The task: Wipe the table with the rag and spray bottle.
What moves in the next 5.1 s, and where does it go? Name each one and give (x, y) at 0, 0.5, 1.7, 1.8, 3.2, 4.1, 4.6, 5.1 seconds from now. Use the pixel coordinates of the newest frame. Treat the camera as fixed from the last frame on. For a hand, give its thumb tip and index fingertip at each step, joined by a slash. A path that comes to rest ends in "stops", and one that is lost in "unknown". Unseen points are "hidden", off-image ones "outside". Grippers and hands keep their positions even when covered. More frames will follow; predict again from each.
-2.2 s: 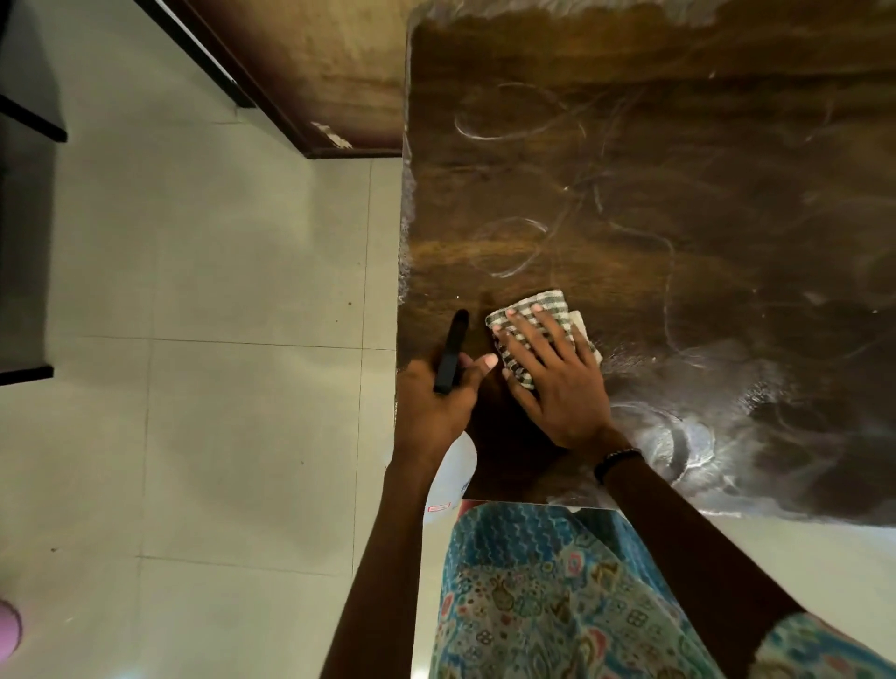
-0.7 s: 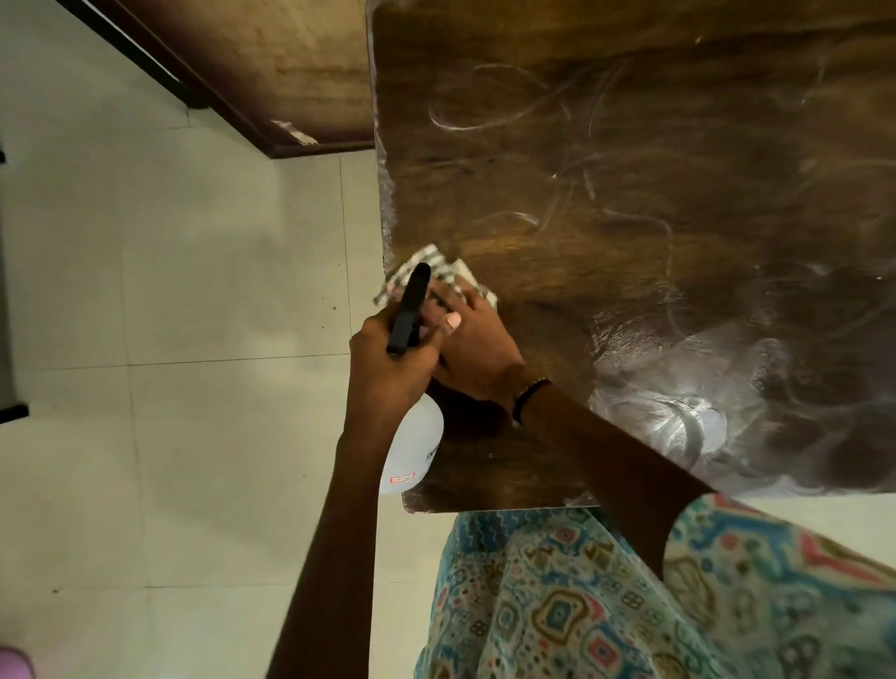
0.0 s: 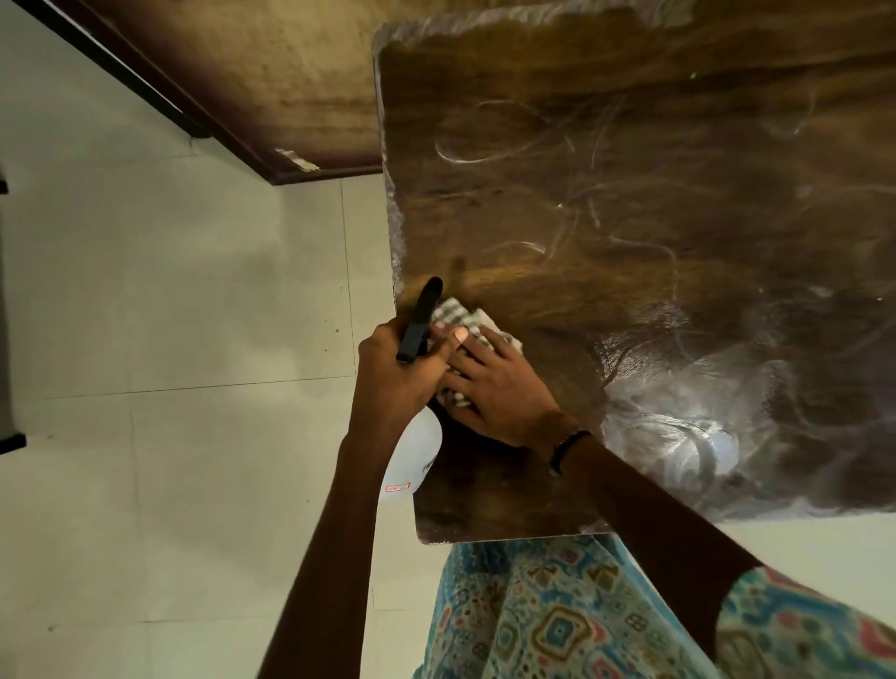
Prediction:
white spray bottle with black nozzle: (409, 406) (430, 373) (376, 350) (378, 351) (387, 308) (391, 263) (407, 243) (400, 228)
checkered rag: (466, 350) (546, 290) (481, 239) (443, 240) (438, 179) (507, 195) (517, 159) (428, 119)
left hand: (457, 322)/(438, 326) (500, 298)/(480, 316) (445, 276)/(424, 292) (446, 273)/(425, 282) (432, 215)/(413, 237) (442, 174)/(424, 191) (457, 153)/(441, 173) (445, 141)/(426, 162)
right hand: (447, 398)/(433, 361) (512, 321)/(504, 275) (447, 274)/(445, 232) (410, 278)/(407, 245) (408, 221)/(402, 186) (487, 240)/(465, 197) (490, 194)/(475, 150) (405, 165)/(393, 135)

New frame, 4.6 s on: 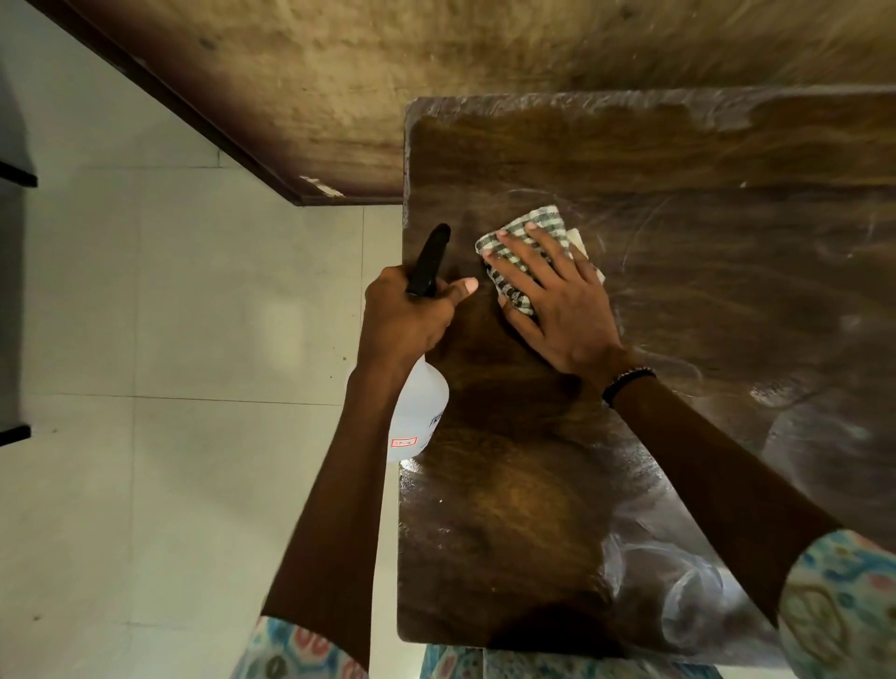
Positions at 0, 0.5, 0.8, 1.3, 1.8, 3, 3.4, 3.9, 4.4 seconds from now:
white spray bottle with black nozzle: (410, 357) (404, 341) (392, 327) (399, 301) (397, 279) (392, 295) (472, 284) (537, 268) (520, 270)
checkered rag: (538, 262) (449, 206) (502, 235) (493, 226) (542, 153) (452, 213) (577, 220) (612, 215) (680, 121)
left hand: (473, 270)/(454, 286) (461, 257)/(439, 275) (451, 247)/(433, 267) (469, 222)/(444, 231) (458, 191)/(428, 200) (458, 214)/(433, 225) (562, 205)/(525, 212) (644, 195)/(588, 190) (600, 186)/(542, 190)
right hand: (505, 294)/(495, 246) (420, 252)/(412, 215) (477, 280)/(458, 239) (470, 271)/(453, 235) (508, 193)/(497, 143) (428, 259)/(419, 217) (547, 262)/(536, 217) (581, 258)/(573, 225) (635, 154)/(631, 100)

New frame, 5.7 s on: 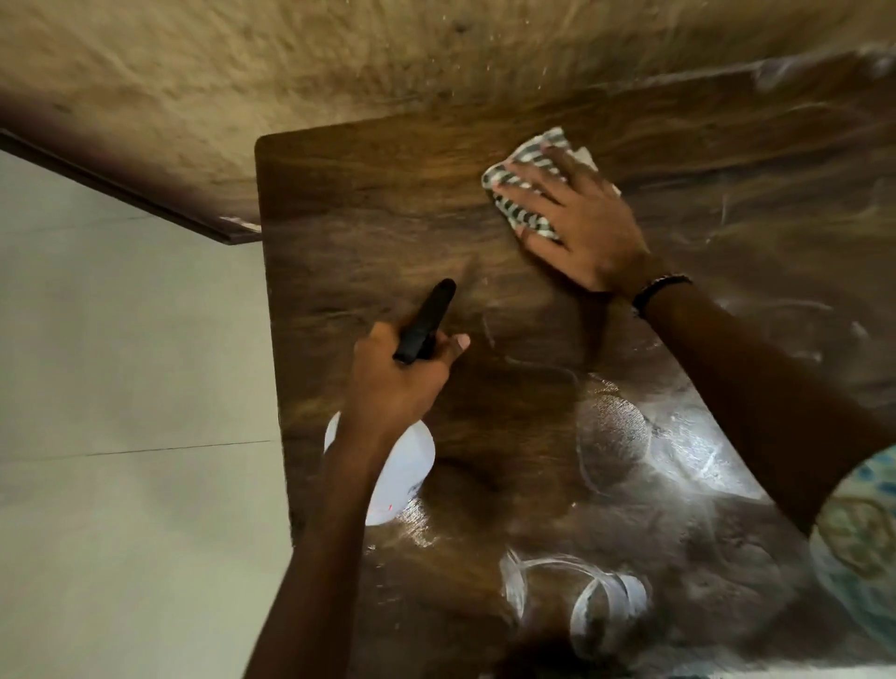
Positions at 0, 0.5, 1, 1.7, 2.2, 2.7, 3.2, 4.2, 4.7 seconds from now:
white spray bottle with black nozzle: (396, 420) (427, 484) (409, 482) (429, 525) (441, 577) (476, 626) (457, 626) outside outside
checkered rag: (547, 183) (559, 183) (463, 344) (550, 331) (503, 360) (575, 318) (543, 337) (586, 438) (512, 465)
left hand: (467, 330)/(448, 341) (498, 400)/(480, 415) (476, 394)/(458, 407) (496, 435)/(483, 445) (514, 488)/(496, 489) (569, 558)/(535, 555) (532, 544)/(508, 545) (511, 588)/(493, 585) (507, 627)/(493, 625)
right hand: (520, 228)/(502, 178) (529, 226)/(514, 177) (461, 393)/(431, 363) (534, 378)/(502, 334) (497, 409)/(461, 367) (549, 360)/(530, 311) (518, 383)/(497, 331) (566, 479)/(536, 431) (501, 512)/(468, 473)

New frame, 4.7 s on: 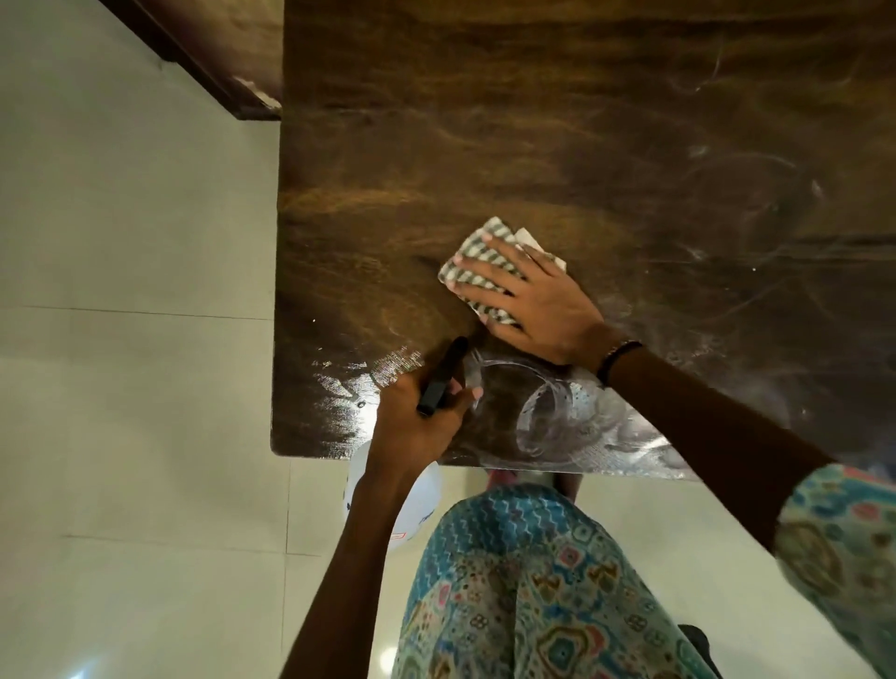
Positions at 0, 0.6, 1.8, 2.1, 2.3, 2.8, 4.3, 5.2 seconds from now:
white spray bottle with black nozzle: (409, 456) (437, 505) (412, 536) (396, 540) (388, 545) (372, 570) (478, 551) (455, 589)
checkered rag: (500, 270) (570, 262) (482, 298) (499, 345) (420, 319) (432, 395) (578, 323) (455, 392)
left hand: (475, 387)/(462, 390) (500, 432)/(480, 404) (461, 450)/(444, 443) (446, 456)/(432, 450) (433, 461)/(415, 449) (417, 480)/(400, 467) (519, 477)/(508, 472) (496, 501)/(484, 516)
right hand: (483, 313)/(458, 277) (545, 302)/(523, 258) (459, 338)/(439, 298) (491, 388)/(457, 352) (402, 367)/(380, 328) (440, 441)/(400, 416) (554, 365)/(531, 319) (447, 443)/(415, 405)

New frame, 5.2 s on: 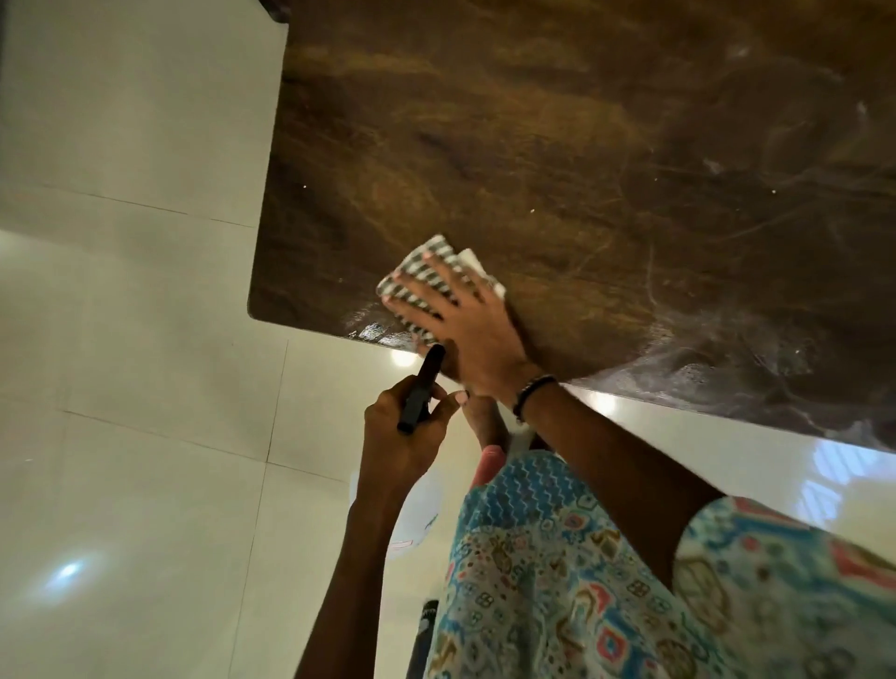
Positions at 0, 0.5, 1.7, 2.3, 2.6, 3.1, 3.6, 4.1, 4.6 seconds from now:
white spray bottle with black nozzle: (403, 462) (395, 453) (624, 471) (614, 445) (623, 427) (633, 415) (643, 377) (668, 345) (660, 313)
checkered rag: (440, 288) (544, 292) (827, 428) (714, 386) (805, 306) (791, 319) (767, 330) (790, 314) (808, 226)
left hand: (459, 390)/(445, 400) (460, 392)/(444, 394) (733, 422)/(674, 419) (697, 391)/(669, 392) (707, 373)/(673, 377) (713, 354)/(686, 361) (730, 321)/(701, 328) (745, 285)/(736, 291) (744, 253)/(730, 261)
right hand: (423, 338)/(397, 294) (512, 326)/(503, 275) (787, 456)/(782, 397) (694, 430)/(668, 393) (762, 340)/(752, 287) (753, 359)/(742, 302) (733, 371)/(718, 317) (751, 346)/(744, 290) (757, 253)/(759, 202)

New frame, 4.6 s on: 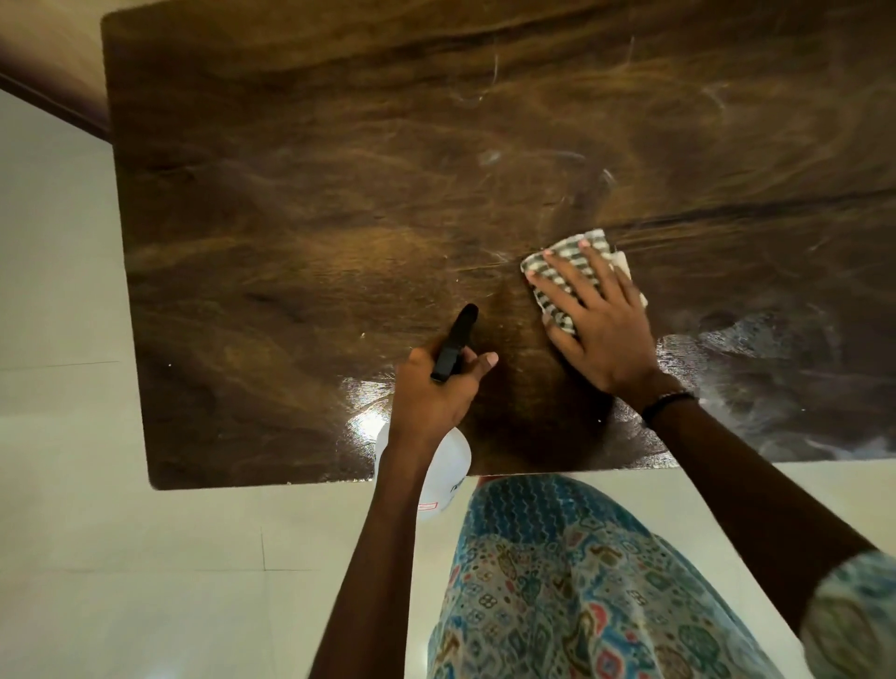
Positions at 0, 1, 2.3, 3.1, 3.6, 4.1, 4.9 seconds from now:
white spray bottle with black nozzle: (433, 424) (403, 379) (432, 317) (419, 305) (441, 256) (436, 223) (407, 205)
checkered rag: (581, 283) (512, 329) (518, 216) (490, 251) (596, 161) (584, 143) (506, 88)
left hand: (494, 349)/(482, 360) (468, 309)/(452, 317) (491, 235)/(471, 243) (484, 227)/(465, 240) (511, 177)/(486, 189) (501, 147)/(476, 150) (470, 122)/(445, 140)
right hand: (548, 317)/(539, 270) (497, 375)/(471, 336) (482, 250)/(474, 208) (470, 296)/(453, 260) (555, 200)/(551, 151) (544, 178)/(543, 127) (478, 135)/(465, 87)

